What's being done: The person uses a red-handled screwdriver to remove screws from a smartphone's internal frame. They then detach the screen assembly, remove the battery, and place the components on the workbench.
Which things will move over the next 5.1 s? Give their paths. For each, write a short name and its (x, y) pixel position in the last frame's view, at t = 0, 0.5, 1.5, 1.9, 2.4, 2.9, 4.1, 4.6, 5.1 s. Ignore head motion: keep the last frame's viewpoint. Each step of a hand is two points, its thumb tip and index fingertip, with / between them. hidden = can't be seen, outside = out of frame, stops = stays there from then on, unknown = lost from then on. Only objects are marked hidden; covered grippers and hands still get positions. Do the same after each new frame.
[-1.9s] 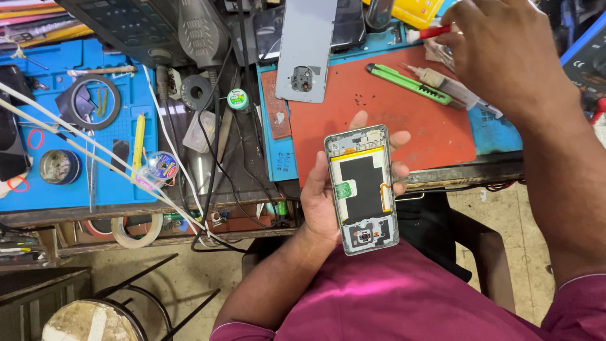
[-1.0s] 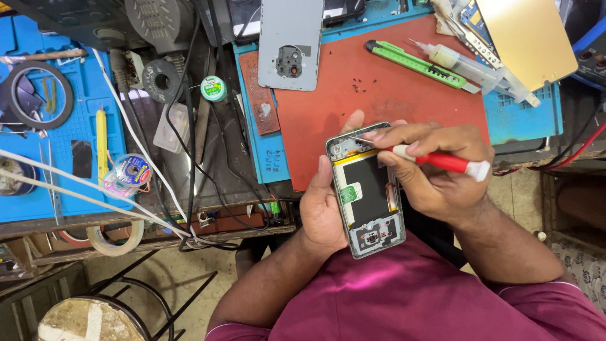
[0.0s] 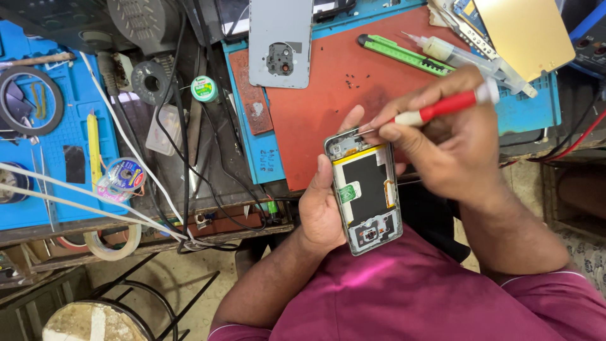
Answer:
opened smartphone: (364, 190) (363, 189) (363, 187) (328, 66) (252, 59) (292, 179) (364, 179) stops
red-handled screwdriver: (437, 110) (430, 88) (444, 137) (485, 85) (482, 79) (386, 151) (457, 98) (428, 112) (430, 117)
left hand: (317, 152)/(357, 116) (315, 148)/(356, 106) (314, 142)/(356, 106) (346, 89)/(299, 14) (274, 106)/(231, 45) (225, 154)/(254, 101) (311, 131)/(360, 97) stops
right hand: (393, 123)/(425, 103) (395, 112)/(417, 92) (402, 135)/(440, 114) (439, 82)/(486, 71) (437, 79)/(462, 65) (395, 146)/(377, 118) (422, 115)/(505, 51) (392, 120)/(457, 77) (405, 116)/(453, 91)

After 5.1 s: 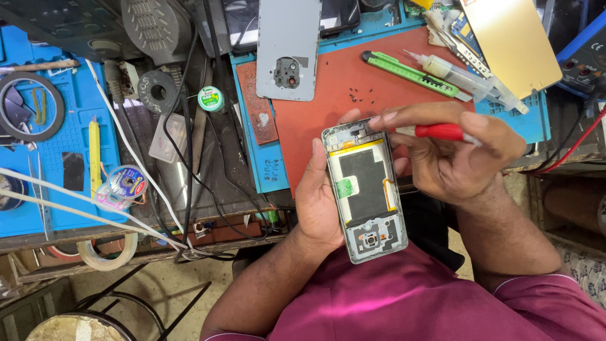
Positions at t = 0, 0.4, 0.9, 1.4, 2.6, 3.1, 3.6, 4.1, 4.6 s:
red-handled screwdriver: (431, 131) (429, 126) (419, 123) (404, 115) (418, 122) (446, 125) (421, 126) (392, 143) (391, 116)
left hand: (312, 140)/(361, 111) (312, 141)/(360, 117) (314, 143)/(359, 114) (314, 141)/(361, 113) (317, 147)/(363, 119) (316, 146)/(363, 119) (317, 147)/(361, 121) (316, 142)/(362, 117) (317, 141)/(367, 122)
right hand: (405, 129)/(455, 107) (406, 126)/(457, 95) (389, 131)/(439, 94) (373, 130)/(414, 86) (393, 141)/(435, 88) (407, 131)/(505, 88) (387, 137)/(453, 94) (356, 146)/(406, 120) (368, 133)/(396, 88)

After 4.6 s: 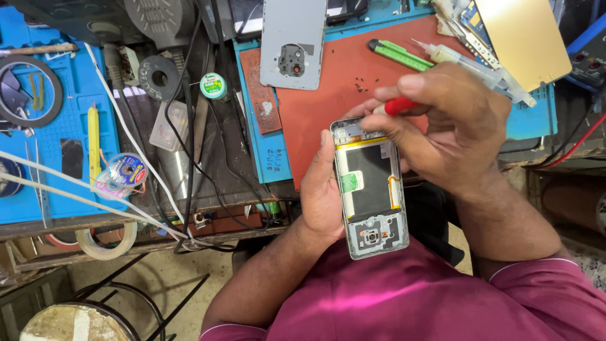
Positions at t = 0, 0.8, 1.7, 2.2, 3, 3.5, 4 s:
red-handled screwdriver: (398, 106) (400, 109) (405, 117) (429, 103) (394, 123) (395, 122) (479, 20)
left hand: (320, 132)/(372, 114) (322, 127)/(369, 114) (322, 131)/(369, 112) (320, 133)/(371, 111) (324, 136)/(365, 110) (330, 137)/(361, 101) (315, 142)/(370, 105)
right hand: (372, 124)/(404, 76) (375, 126)/(407, 83) (373, 131)/(416, 93) (407, 118)/(457, 74) (376, 130)/(370, 82) (389, 116)/(393, 104) (478, 48)/(483, 19)

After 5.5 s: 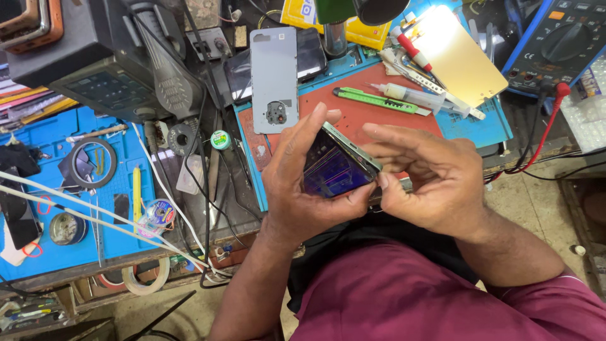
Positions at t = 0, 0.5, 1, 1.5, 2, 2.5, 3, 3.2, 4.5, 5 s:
opened smartphone: (339, 163) (328, 159) (335, 159) (330, 163) (317, 168) (325, 168) (332, 164) (334, 165) (345, 229) (350, 233)
red-handled screwdriver: (412, 50) (412, 50) (412, 50) (412, 50) (412, 50) (412, 50) (412, 50) (412, 50) hidden (419, 156)
left hand: (368, 181)/(320, 109) (367, 185)/(314, 90) (364, 178)/(328, 113) (360, 196)/(313, 129) (319, 172)/(268, 157) (347, 180)/(302, 145) (365, 183)/(326, 147) (368, 184)/(332, 147) (302, 191)/(348, 165) (307, 201)/(350, 170)
right hand: (382, 176)/(372, 126) (378, 163)/(362, 118) (379, 151)/(365, 129) (391, 150)/(378, 134) (394, 160)/(382, 153) (398, 176)/(375, 163) (394, 179)/(381, 167) (391, 179)/(382, 169) unknown

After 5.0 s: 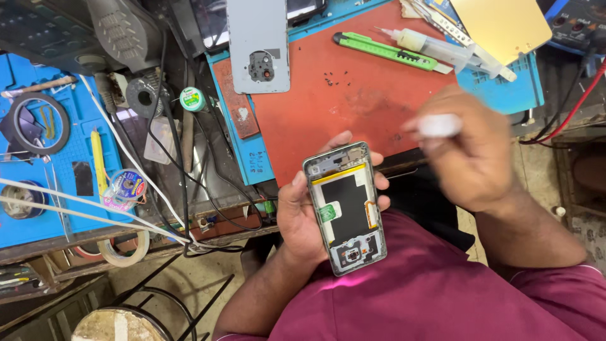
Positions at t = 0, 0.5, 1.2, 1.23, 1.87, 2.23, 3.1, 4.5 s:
opened smartphone: (345, 208) (363, 228) (378, 242) (379, 241) (383, 240) (383, 239) (336, 186) (306, 127)
red-handled screwdriver: (436, 127) (432, 199) (451, 203) (451, 202) (450, 199) (460, 198) hidden (424, 21)
left hand: (298, 173)/(348, 138) (374, 203)/(370, 183) (392, 214)/(385, 194) (393, 214)/(385, 194) (396, 211)/(382, 192) (400, 213)/(384, 189) (259, 168)/(291, 125) (319, 182)/(275, 88)
right hand: (418, 138)/(410, 123) (390, 199)/(388, 174) (407, 213)/(410, 190) (408, 213)/(410, 190) (409, 207)/(416, 186) (413, 206)/(420, 188) (411, 38)/(408, 10) (359, 192)/(348, 172)

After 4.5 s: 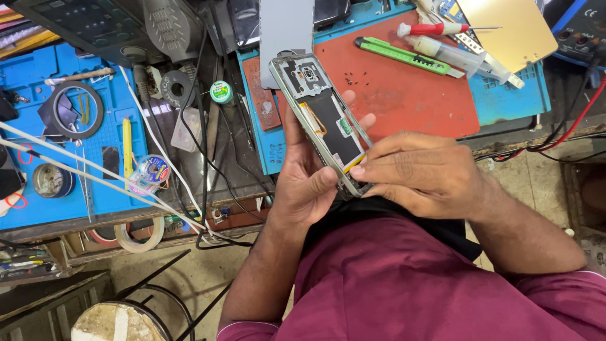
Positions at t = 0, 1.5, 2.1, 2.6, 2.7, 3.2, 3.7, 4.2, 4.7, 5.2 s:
opened smartphone: (325, 123) (325, 97) (321, 92) (309, 107) (304, 107) (311, 110) (333, 107) (346, 98) (337, 98) (266, 86)
small SIM card tray: hidden hidden hidden (396, 118) (395, 117) (399, 79) (401, 78) hidden hidden hidden
left hand: (335, 173)/(296, 87) (360, 123)/(254, 69) (362, 119)/(245, 73) (347, 129)/(227, 103) (344, 127)/(223, 103) (354, 134)/(231, 102) (376, 144)/(278, 87) (394, 135)/(300, 75) (369, 150)/(302, 94) (285, 66)/(237, 20)
right hand: (371, 188)/(362, 167) (396, 136)/(385, 95) (395, 145)/(376, 103) (403, 122)/(407, 98) (410, 125)/(412, 108) (400, 109)/(392, 95) (372, 138)/(361, 104) (361, 132)/(359, 84) (351, 133)/(352, 90) (309, 117)/(301, 97)

